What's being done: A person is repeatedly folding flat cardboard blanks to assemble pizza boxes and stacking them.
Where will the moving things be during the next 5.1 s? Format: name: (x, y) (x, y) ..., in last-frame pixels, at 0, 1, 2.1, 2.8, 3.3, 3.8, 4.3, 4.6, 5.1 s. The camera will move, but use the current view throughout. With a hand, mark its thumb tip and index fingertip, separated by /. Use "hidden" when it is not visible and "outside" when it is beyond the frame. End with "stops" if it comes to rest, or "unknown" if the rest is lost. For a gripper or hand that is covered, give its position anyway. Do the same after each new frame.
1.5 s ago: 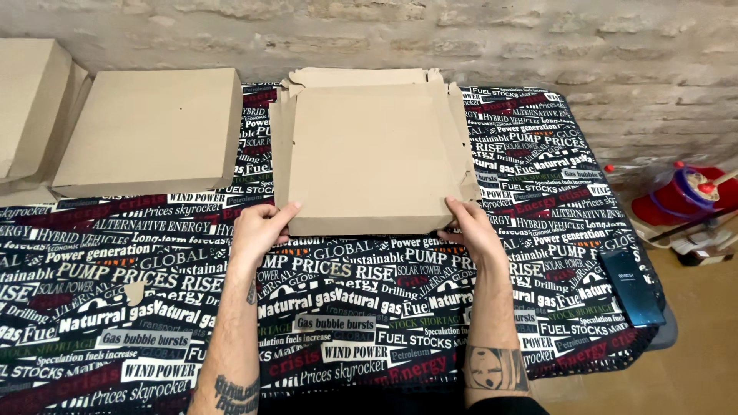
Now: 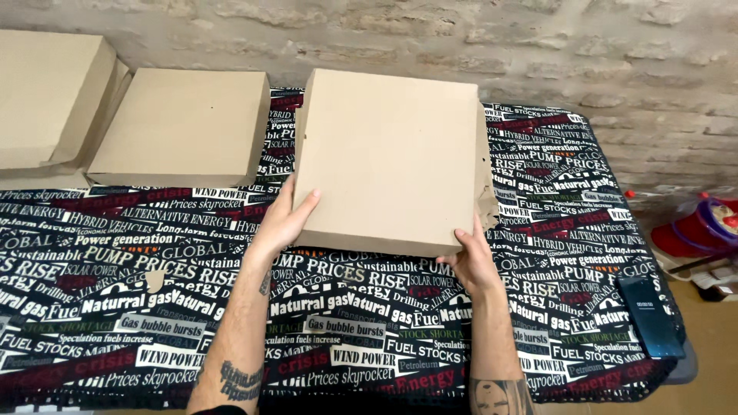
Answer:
closed cardboard pizza box: (389, 159) (201, 152) (177, 110) stops
cardboard pizza box lid: hidden (395, 156) (395, 156) (397, 154) (400, 152) (394, 140) (397, 145) (404, 150) (380, 157)
left hand: (325, 190)/(297, 175) (155, 227)/(111, 177) (194, 169)/(179, 144) (288, 179)/(287, 147) (330, 206)/(336, 204) (339, 188)/(341, 183) (340, 201)/(342, 197) (359, 212)/(358, 206) (300, 189)/(314, 159)
right hand: (457, 229)/(467, 200) (268, 210)/(296, 162) (299, 193)/(295, 169) (384, 219)/(382, 204) (387, 219)/(384, 204) (389, 207)/(383, 195) (390, 204)/(389, 207) (381, 211)/(381, 211) (403, 230)/(392, 234)

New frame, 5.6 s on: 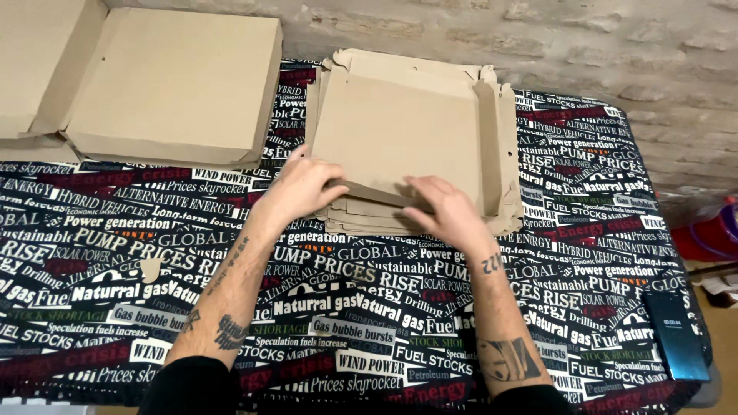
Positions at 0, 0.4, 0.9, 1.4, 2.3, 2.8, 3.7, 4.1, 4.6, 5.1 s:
cardboard pizza box lid: (404, 141) (417, 135) (423, 140) (417, 148) (385, 222) (378, 217) (368, 217) (292, 142) (170, 90) (166, 82)
cardboard pizza box blank: hidden hidden hidden hidden (414, 111) (414, 111) (414, 111) (414, 111) (412, 143) (415, 142)
left hand: (343, 191)/(347, 185) (333, 198)/(335, 193) (351, 196)/(350, 191) (348, 216)/(348, 212) (299, 308)/(301, 301) (296, 300)/(299, 281) (282, 295)/(289, 281) (195, 246)/(196, 241) (92, 166)/(70, 148) (185, 129)/(182, 108)
right hand: (402, 212)/(401, 184) (418, 201)/(413, 199) (413, 208)/(406, 206) (401, 219)/(396, 217) (466, 147)/(458, 155) (454, 145)/(448, 142) (452, 150)/(448, 157) (452, 99)/(453, 75) (391, 222)/(389, 190) (389, 208)/(386, 198)

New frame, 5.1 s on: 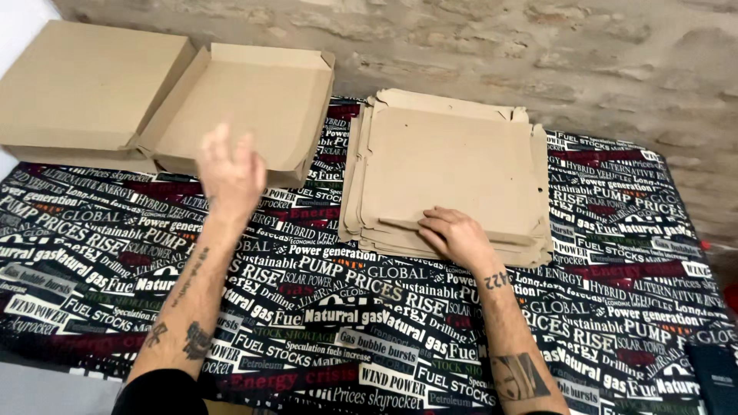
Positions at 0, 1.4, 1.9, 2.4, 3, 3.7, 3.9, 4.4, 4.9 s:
left hand: (252, 149)/(254, 131) (363, 194)/(384, 184) (363, 213)/(364, 209) (374, 229)/(377, 223) (388, 216)/(396, 214) (398, 227)/(400, 221) (382, 249)/(388, 225) (390, 224)/(390, 222) (391, 217)/(390, 203)
right hand: (421, 232)/(419, 223) (426, 236)/(411, 238) (514, 210)/(508, 193) (445, 227)/(434, 222) (431, 233)/(413, 231) (444, 230)/(444, 208) (437, 229)/(433, 227) (433, 227)/(429, 225) (421, 233)/(417, 231)

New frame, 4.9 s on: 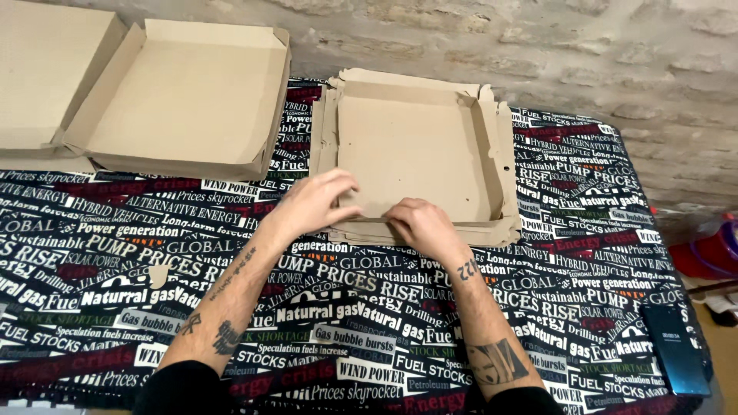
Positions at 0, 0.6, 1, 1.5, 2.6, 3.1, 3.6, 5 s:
cardboard pizza box lid: (182, 98) (184, 99) (263, 70) (431, 87) (419, 166) (420, 173) (414, 174) (370, 247)
left hand: (358, 210)/(357, 194) (257, 146)/(256, 152) (204, 180)/(210, 191) (273, 156)/(296, 146) (332, 201)/(329, 220) (338, 211)/(327, 229) (339, 205)/(319, 207) (278, 149)/(274, 146)
right hand: (390, 224)/(386, 222) (383, 236)/(378, 222) (420, 192)/(423, 163) (505, 161)/(518, 142) (493, 192)/(498, 176) (486, 206)/(495, 194) (485, 197)/(487, 189) (455, 306)/(463, 267)

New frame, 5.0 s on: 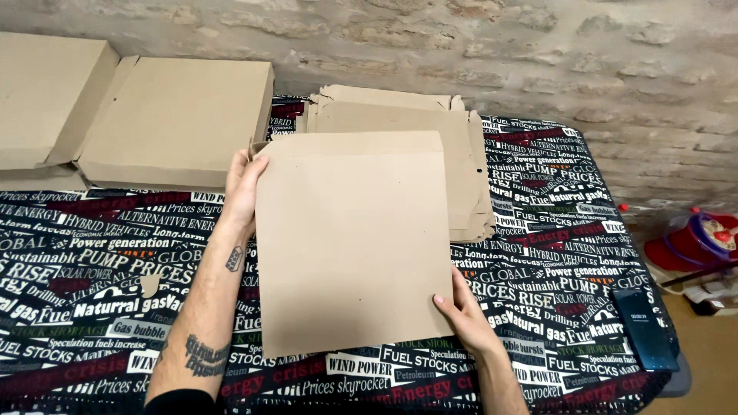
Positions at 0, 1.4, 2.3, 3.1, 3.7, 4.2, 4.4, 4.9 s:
cardboard pizza box lid: (353, 242) (351, 256) (341, 265) (241, 200) (191, 133) (172, 109) (170, 107) (175, 103)
cardboard pizza box blank: (415, 120) (415, 120) (415, 120) (415, 120) (415, 120) (393, 165) (395, 163) (398, 152)
left hand: (265, 158)/(261, 155) (255, 155)/(265, 172) (232, 151)/(255, 174) (167, 136)/(146, 137) (202, 201)/(201, 179) (178, 167)/(172, 144) (197, 174)/(174, 141) (329, 214)/(330, 192)
right hand: (436, 296)/(443, 261) (437, 288)/(446, 258) (429, 286)/(440, 257) (321, 212)/(335, 180) (278, 167)/(299, 144) (387, 224)/(381, 207) (382, 220)/(380, 209) (404, 203)/(393, 196)

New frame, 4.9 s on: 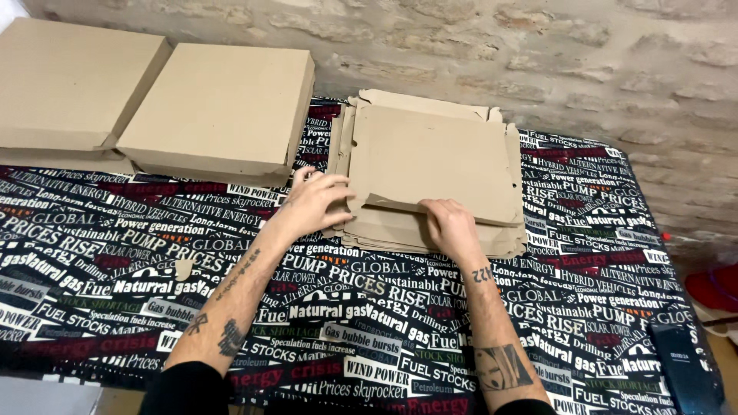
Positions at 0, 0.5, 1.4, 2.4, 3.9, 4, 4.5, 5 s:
cardboard pizza box blank: (430, 164) (428, 160) (417, 157) (408, 159) (431, 161) (434, 162) (419, 159) (401, 157)
left hand: (353, 219)/(356, 196) (366, 207)/(366, 203) (361, 208)/(361, 206) (312, 164)/(318, 139) (369, 216)/(371, 215) (374, 220)/(376, 216) (339, 200)/(359, 181) (357, 210)/(355, 206)
right hand: (429, 214)/(419, 205) (413, 220)/(401, 214) (412, 219)/(399, 214) (421, 225)/(404, 228) (409, 225)/(401, 223) (407, 226)/(399, 223) (418, 236)/(402, 242) (458, 203)/(457, 187)

